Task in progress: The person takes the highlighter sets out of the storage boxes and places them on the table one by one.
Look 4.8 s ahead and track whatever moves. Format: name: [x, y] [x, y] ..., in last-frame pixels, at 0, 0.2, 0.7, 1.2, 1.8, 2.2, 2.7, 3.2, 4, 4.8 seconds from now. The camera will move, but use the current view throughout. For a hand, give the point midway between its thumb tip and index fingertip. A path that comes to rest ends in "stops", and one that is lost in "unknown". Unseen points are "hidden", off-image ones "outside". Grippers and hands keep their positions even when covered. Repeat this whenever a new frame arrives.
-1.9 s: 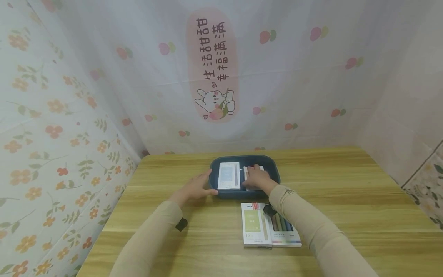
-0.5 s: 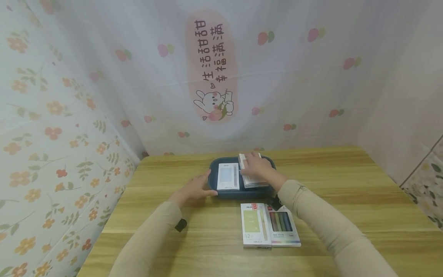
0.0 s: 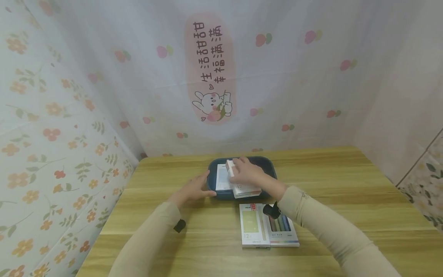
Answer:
white highlighter box with orange label: [243, 178] [239, 186] [230, 212] [224, 228] [221, 230] [221, 231] [221, 231] [225, 228] [229, 227] [229, 228]
right hand: [234, 170] [230, 178] [219, 203] [213, 222] [209, 229] [210, 232] [215, 247] [216, 242] [218, 240] [219, 239]

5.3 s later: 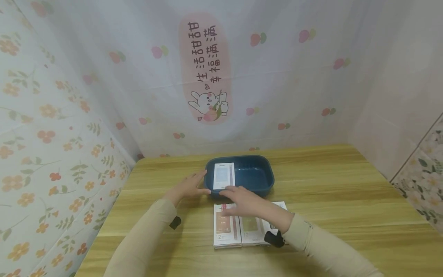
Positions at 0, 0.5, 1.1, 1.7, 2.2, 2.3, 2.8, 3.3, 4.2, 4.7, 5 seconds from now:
right hand: [222, 204] [252, 157] [262, 161] [260, 165] [261, 166] [262, 166] [267, 164] stops

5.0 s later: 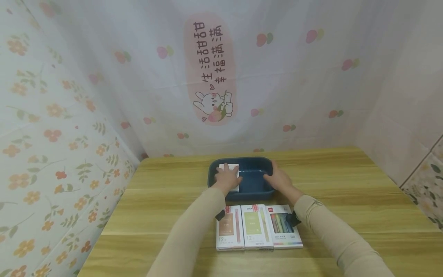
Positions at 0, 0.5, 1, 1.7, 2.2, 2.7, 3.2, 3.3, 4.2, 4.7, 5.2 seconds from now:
white highlighter box with light blue label: [228, 178] [229, 178] [228, 177] [228, 178] [228, 176] [224, 170] [216, 169] [212, 170] [188, 177] [184, 191] [186, 204]
left hand: [242, 172] [244, 173] [243, 173] [243, 171] [243, 168] [239, 163] [230, 162] [227, 162] [203, 170] [199, 182] [201, 195]

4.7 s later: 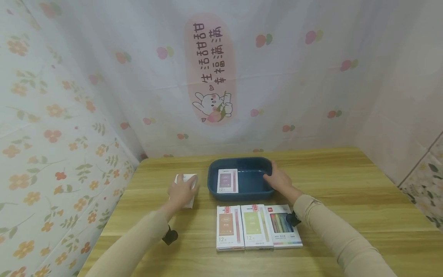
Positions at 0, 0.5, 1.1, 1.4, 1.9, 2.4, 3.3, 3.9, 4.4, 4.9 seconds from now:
white highlighter box with light blue label: [183, 191] [186, 204] [189, 214] [190, 218] [190, 219] [191, 219] [197, 224] [201, 227] stops
left hand: [199, 182] [201, 196] [203, 206] [205, 210] [206, 210] [206, 214] [212, 221] [214, 224] stops

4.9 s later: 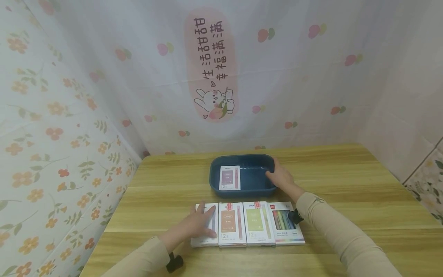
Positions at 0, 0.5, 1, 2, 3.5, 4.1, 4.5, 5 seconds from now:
left hand: [218, 222] [218, 222] [218, 215] [230, 180] [244, 179] stops

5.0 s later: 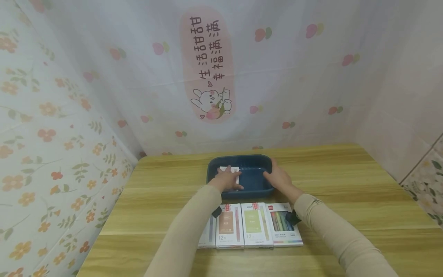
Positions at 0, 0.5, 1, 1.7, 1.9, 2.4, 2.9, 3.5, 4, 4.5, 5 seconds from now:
white highlighter box with purple label: [228, 178] [228, 179] [228, 179] [227, 177] [227, 176] [226, 177] [225, 173] [225, 166] [217, 159] [202, 158] [189, 169]
left hand: [245, 181] [244, 181] [244, 180] [244, 181] [243, 179] [241, 179] [240, 174] [239, 167] [232, 160] [215, 158] [203, 166]

